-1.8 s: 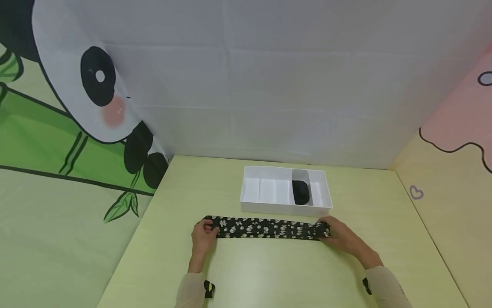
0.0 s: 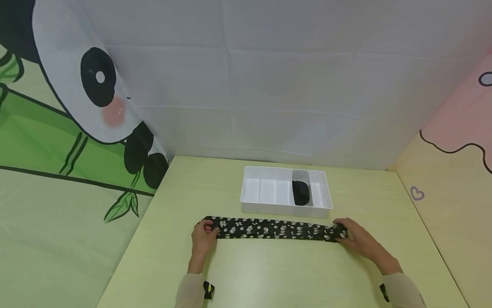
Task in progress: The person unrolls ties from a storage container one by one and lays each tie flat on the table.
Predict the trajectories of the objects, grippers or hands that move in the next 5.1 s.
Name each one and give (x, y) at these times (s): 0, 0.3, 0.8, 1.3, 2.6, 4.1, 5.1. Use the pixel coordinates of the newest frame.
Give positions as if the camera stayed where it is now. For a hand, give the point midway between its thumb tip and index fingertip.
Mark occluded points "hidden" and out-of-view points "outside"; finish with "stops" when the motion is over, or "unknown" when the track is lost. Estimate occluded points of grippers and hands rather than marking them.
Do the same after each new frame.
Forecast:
black floral tie: (275, 229) (276, 229) (279, 230) (282, 230) (286, 230) (290, 230) (293, 230)
right hand: (328, 230) (330, 231) (334, 233) (340, 234) (350, 233) (358, 237) (366, 236)

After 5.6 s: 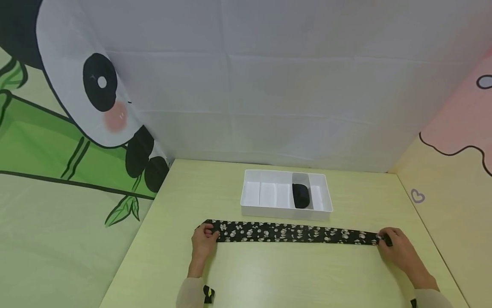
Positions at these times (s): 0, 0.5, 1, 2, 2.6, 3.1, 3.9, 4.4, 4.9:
black floral tie: (296, 234) (298, 234) (301, 234) (305, 234) (308, 234) stops
right hand: (372, 238) (379, 239) (385, 236) (402, 239) (410, 241) (418, 243) stops

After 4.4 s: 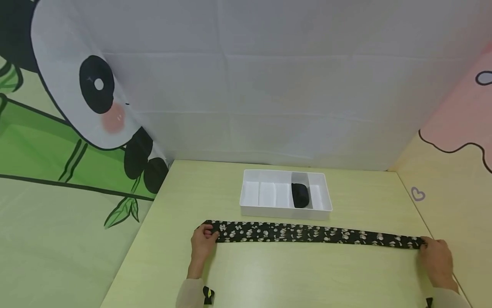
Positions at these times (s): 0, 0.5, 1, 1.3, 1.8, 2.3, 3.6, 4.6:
right hand: (418, 242) (416, 242) (412, 239) (410, 235) (403, 227) (396, 221) (375, 207) (355, 196)

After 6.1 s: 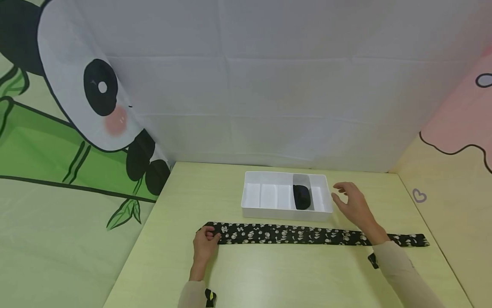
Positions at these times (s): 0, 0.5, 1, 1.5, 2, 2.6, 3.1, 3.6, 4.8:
right hand: (326, 191) (317, 190) (310, 189) (302, 189) (295, 191) (291, 194) stops

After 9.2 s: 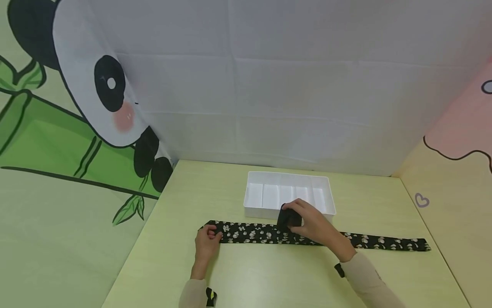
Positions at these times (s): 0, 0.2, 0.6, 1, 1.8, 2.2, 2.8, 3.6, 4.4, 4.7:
plain black rolled tie: (289, 219) (285, 222) (280, 227) (273, 231) (258, 238) (249, 244) (238, 251) (230, 255) (223, 260) (219, 262)
left hand: (212, 230) (212, 230) (212, 230) (212, 230) (213, 230) (213, 230) (212, 231) (203, 231) (201, 241) (200, 244)
right hand: (279, 218) (275, 221) (269, 224) (262, 227) (248, 235) (239, 240) (228, 247) (221, 251) (214, 256) (211, 259)

